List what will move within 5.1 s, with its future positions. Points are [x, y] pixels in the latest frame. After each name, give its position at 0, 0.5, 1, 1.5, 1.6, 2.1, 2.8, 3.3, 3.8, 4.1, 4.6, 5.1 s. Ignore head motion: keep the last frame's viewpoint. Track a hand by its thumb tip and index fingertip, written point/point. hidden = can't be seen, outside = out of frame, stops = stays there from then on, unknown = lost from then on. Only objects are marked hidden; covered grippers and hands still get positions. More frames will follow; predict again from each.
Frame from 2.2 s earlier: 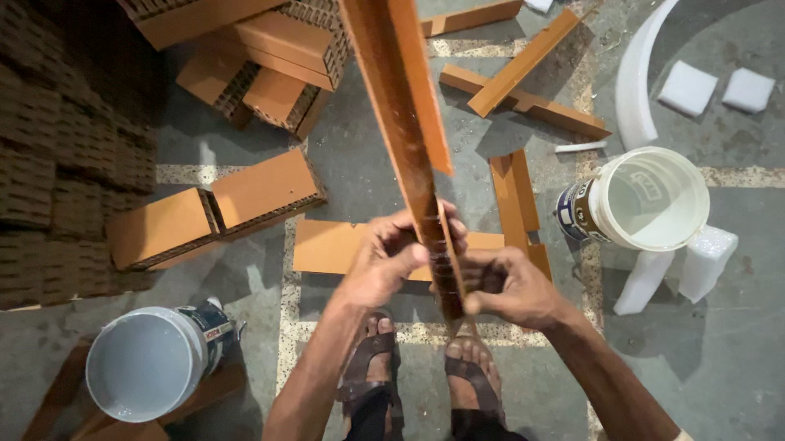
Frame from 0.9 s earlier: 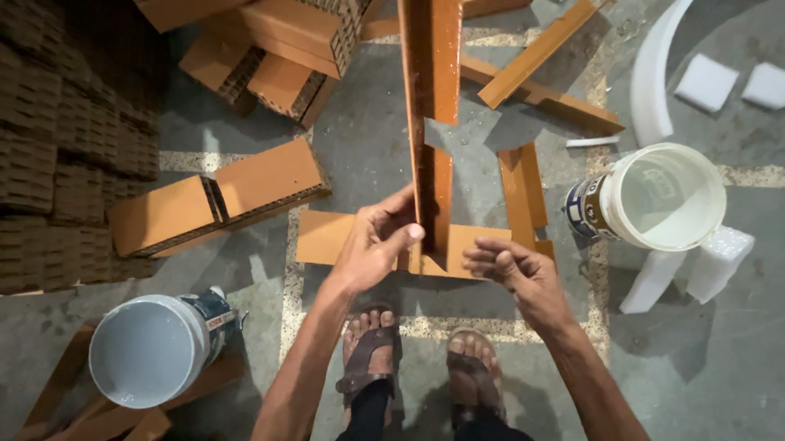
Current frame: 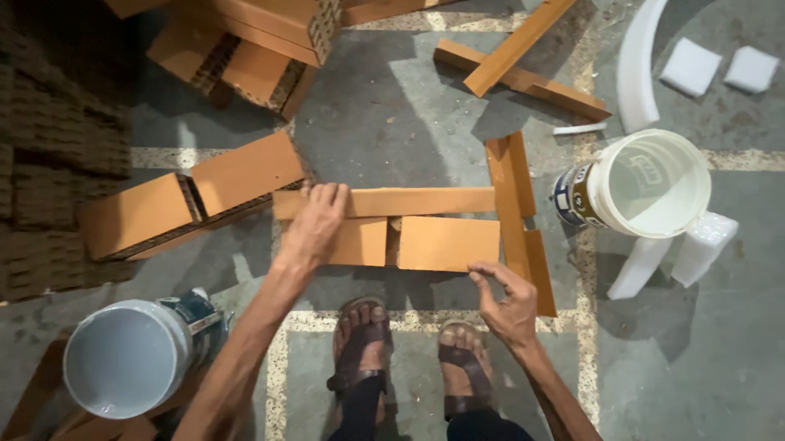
brown cardboard angle strip: [384, 202] [390, 216] [392, 217] [390, 225] stops
notched brown cardboard angle strip: [518, 224] [518, 224] [518, 224] [518, 224] [518, 224] [518, 224] [518, 224] [518, 224] [523, 236] [533, 227] [415, 190] [383, 187]
left hand: [323, 223]/[340, 188] [325, 228]/[348, 198] [359, 299]/[353, 201] [369, 282]/[351, 204] [370, 279]/[349, 205] [371, 274]/[358, 208] [301, 201]/[298, 198] [308, 210]/[300, 197] [457, 290]/[456, 267] [503, 328]/[499, 293] [465, 291]/[470, 263] [456, 261]/[458, 256]
right hand: [475, 275]/[473, 265] [523, 226]/[541, 199] [408, 277]/[441, 202] [406, 277]/[431, 213] [406, 274]/[430, 215] [417, 277]/[437, 214] [483, 190]/[484, 184] [506, 296]/[563, 277] [525, 319]/[547, 300] [519, 349]/[507, 316] [483, 307]/[484, 265] [472, 297]/[470, 276]

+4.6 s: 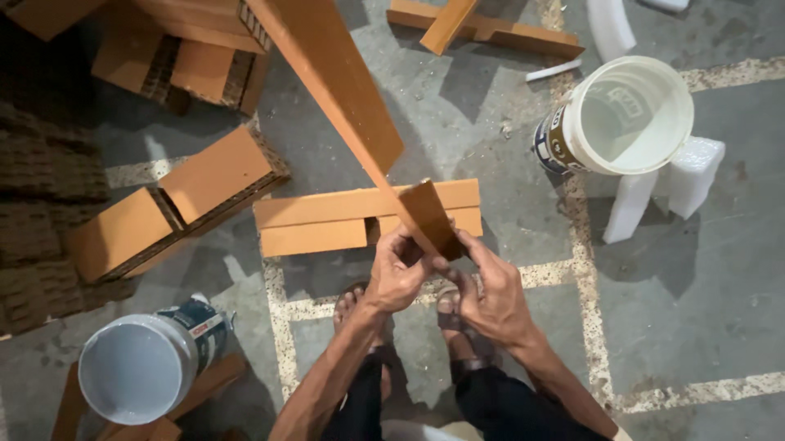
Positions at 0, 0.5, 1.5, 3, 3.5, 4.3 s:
notched brown cardboard angle strip: [374, 165] [343, 167] [408, 181] [357, 253] [339, 235] [325, 240]
left hand: [444, 259]/[445, 231] [428, 231]/[431, 225] [432, 257]/[434, 224] [369, 270]/[350, 202] [366, 238]/[356, 221] [334, 252]/[330, 245]
right hand: [462, 273]/[458, 231] [452, 265]/[446, 244] [432, 239]/[436, 239] [394, 250]/[374, 199] [387, 230]/[392, 221] [359, 258]/[359, 220]

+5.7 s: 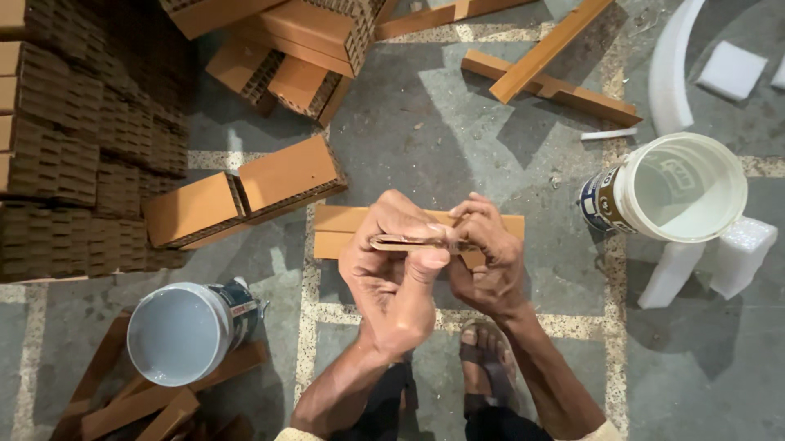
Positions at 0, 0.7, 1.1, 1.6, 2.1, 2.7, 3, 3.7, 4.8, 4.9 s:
notched brown cardboard angle strip: [415, 244] [406, 207] [404, 206] [391, 213] [381, 191] [384, 200] [370, 195] [366, 201] [413, 232] [417, 237]
left hand: [439, 244]/[432, 242] [315, 166]/[396, 138] [302, 122]/[372, 136] [294, 112]/[364, 139] [264, 105]/[340, 118] [238, 91]/[311, 97] [225, 96]/[294, 109] [221, 110]/[290, 117] [307, 145]/[380, 174] [318, 150]/[390, 176]
right hand: [445, 248]/[449, 237] [473, 236]/[451, 218] [466, 288]/[441, 259] [451, 283]/[443, 251] [453, 289]/[449, 279] [477, 300]/[466, 275] [481, 291]/[473, 274] [480, 299]/[474, 271] [458, 277]/[456, 280] [455, 279]/[447, 272]

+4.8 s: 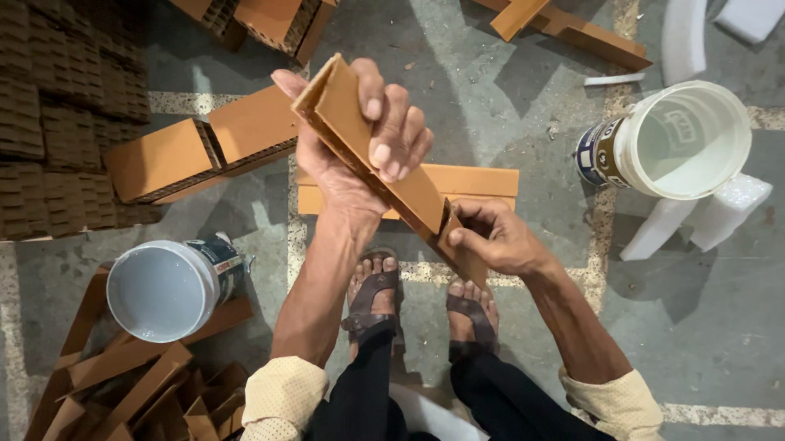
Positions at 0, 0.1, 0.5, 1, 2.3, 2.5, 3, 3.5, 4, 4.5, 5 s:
notched brown cardboard angle strip: [405, 190] [409, 196] [411, 205] [426, 205] [430, 233] [424, 241] [415, 230] [402, 215] [420, 173] [584, 164] [425, 221]
left hand: [280, 90]/[369, 127] [293, 97]/[381, 130] [292, 104]/[382, 140] [339, 119]/[421, 167] [383, 106]/[417, 186] [365, 106]/[401, 191] [347, 84]/[384, 174] [258, 38]/[315, 137] [281, 49]/[396, 25] [350, 237]/[359, 215] [289, 231]/[272, 213]
right hand: [450, 234]/[447, 236] [447, 236]/[438, 229] [464, 240]/[441, 185] [448, 247]/[437, 220] [435, 258]/[428, 248] [440, 260]/[427, 248] [427, 248]/[415, 222] [466, 261]/[445, 210] [446, 266]/[439, 236] [496, 238]/[508, 210] [463, 242]/[448, 218]

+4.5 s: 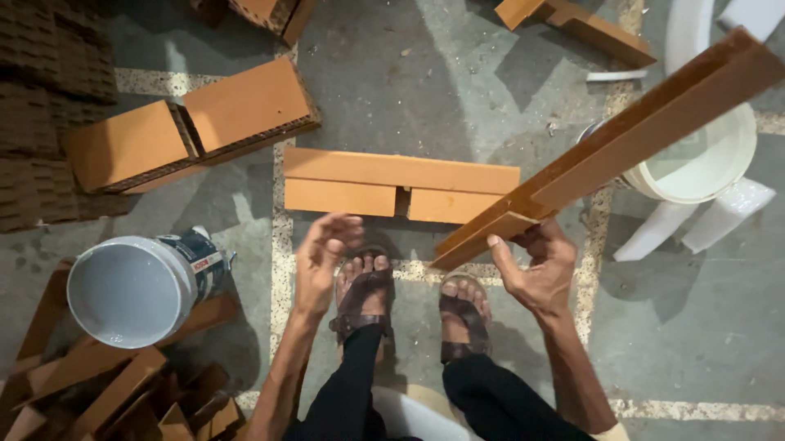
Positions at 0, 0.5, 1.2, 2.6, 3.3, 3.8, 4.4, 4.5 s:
notched brown cardboard angle strip: [589, 165] [416, 220] [406, 218] [399, 210] [393, 207] [396, 210] [429, 229] [429, 227]
left hand: [338, 239]/[347, 214] [271, 229]/[252, 210] [308, 220]/[284, 195] [297, 209]/[289, 204] [291, 210]/[283, 203] [395, 241]/[373, 148] [429, 240]/[406, 177] [435, 237]/[407, 178]
right hand: [494, 241]/[506, 211] [457, 243]/[442, 218] [525, 213]/[547, 189] [536, 181]/[525, 166] [524, 174]/[505, 172] [529, 173]/[509, 170] [420, 234]/[454, 171] [417, 239]/[451, 173]

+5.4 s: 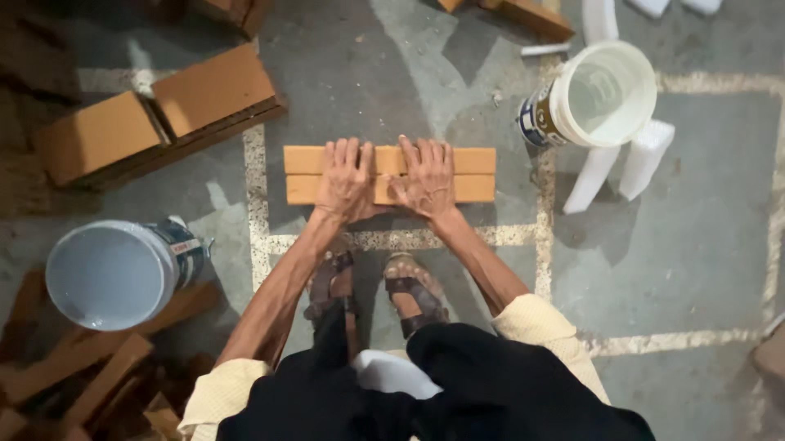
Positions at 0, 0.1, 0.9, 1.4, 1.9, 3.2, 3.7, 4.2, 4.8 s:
left hand: [385, 193]/[366, 144] [380, 184]/[369, 147] [398, 204]/[371, 148] [352, 159]/[333, 153] [324, 159]/[316, 160] [294, 147]/[291, 149] [309, 150]/[301, 146] [378, 164]/[363, 147] [321, 159]/[294, 142]
right hand: [386, 174]/[406, 138] [379, 174]/[400, 142] [389, 164]/[405, 142] [426, 153]/[434, 143] [451, 147]/[454, 142] [482, 136]/[505, 113] [431, 152]/[451, 110] [390, 167]/[400, 129] [408, 157]/[428, 123]

